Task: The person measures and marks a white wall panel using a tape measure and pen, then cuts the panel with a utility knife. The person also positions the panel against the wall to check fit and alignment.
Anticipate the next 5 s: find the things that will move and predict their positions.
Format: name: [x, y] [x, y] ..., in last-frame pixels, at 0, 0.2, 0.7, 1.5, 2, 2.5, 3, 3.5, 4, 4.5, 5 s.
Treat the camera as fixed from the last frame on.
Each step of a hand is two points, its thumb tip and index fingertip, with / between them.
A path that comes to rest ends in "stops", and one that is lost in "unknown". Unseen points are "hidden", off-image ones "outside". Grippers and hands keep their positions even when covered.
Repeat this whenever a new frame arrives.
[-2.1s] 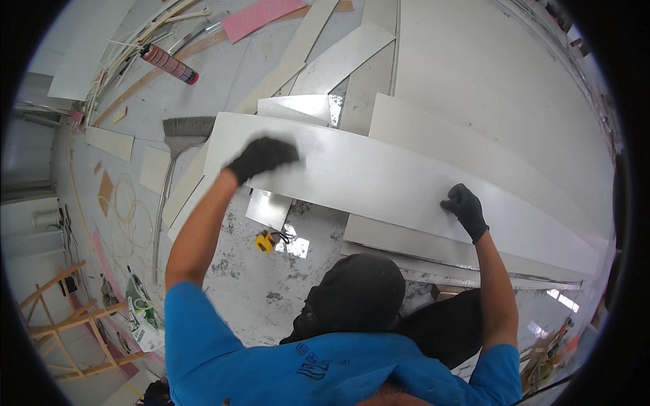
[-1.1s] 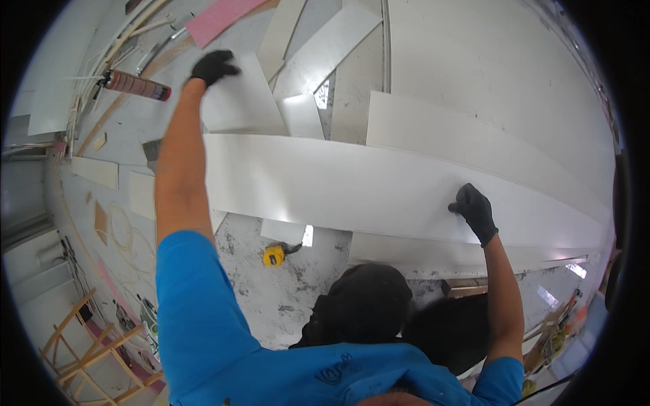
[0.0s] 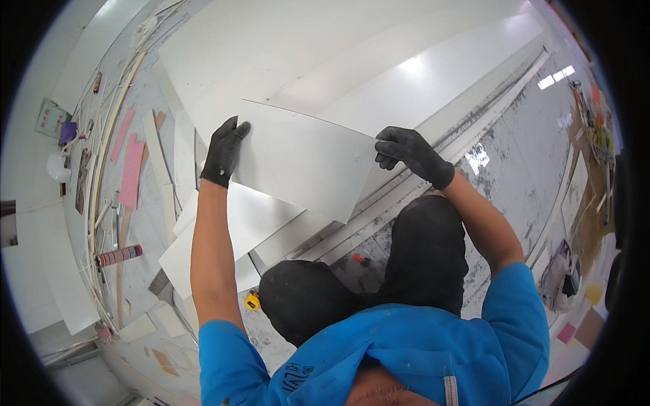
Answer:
small white rectangular panel: [301, 160] [331, 160] [340, 152] [342, 144] [341, 144] [339, 145] [340, 143] [342, 141] [342, 142] [345, 138] [352, 133]
left hand: [245, 124]/[250, 121] [292, 118]/[291, 115] [305, 108]/[299, 103] [302, 104]/[296, 99] [300, 105]/[294, 100] [302, 107]/[296, 102] [306, 104]/[299, 99] [311, 102]/[304, 97] [309, 101]/[304, 96] [347, 161]/[329, 113] unknown
right hand: [379, 142]/[376, 150] [397, 163]/[396, 171] [388, 168]/[390, 179] [386, 163]/[393, 167] [386, 162]/[393, 166] [386, 163]/[393, 167] stops

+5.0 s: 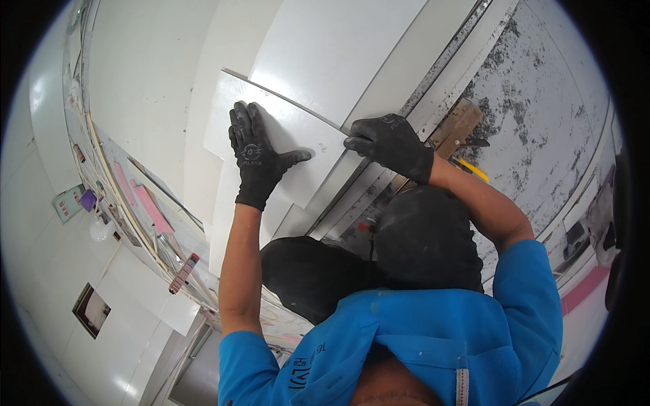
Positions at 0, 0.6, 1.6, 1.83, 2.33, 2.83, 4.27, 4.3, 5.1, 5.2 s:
yellow utility knife: [469, 168] [469, 168] [449, 164] [490, 185] [392, 87] [291, 83] [308, 90] [303, 89] [377, 125] [406, 144]
right hand: [350, 144]/[363, 144] [350, 144]/[363, 144] [464, 176]/[468, 167] [483, 189]/[491, 177] [376, 93]/[387, 82] [296, 84]/[301, 73] [305, 82]/[311, 73] [295, 78]/[300, 68] [376, 116]/[376, 110] [403, 137]/[403, 128]

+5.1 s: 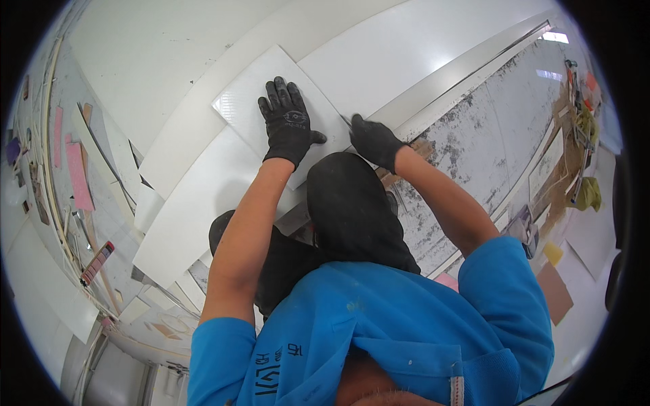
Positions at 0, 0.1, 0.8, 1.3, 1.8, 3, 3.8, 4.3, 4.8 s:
yellow utility knife: [364, 137] [380, 157] [328, 89] [364, 136] [373, 140] [433, 229] stops
long white wall panel: [384, 61] [384, 61] [384, 61] [384, 61] [384, 61] [344, 85] [432, 13] [432, 27] [433, 28]
white panel offcut strip: hidden hidden hidden hidden hidden [208, 200] [166, 197] [163, 243] [172, 221]
right hand: [357, 132]/[357, 128] [373, 153]/[374, 146] [309, 79]/[315, 76] [351, 123]/[351, 118] [350, 127]/[357, 121] [425, 124]/[420, 122] [371, 67]/[356, 58] [371, 101]/[370, 86] [379, 98]/[374, 84]

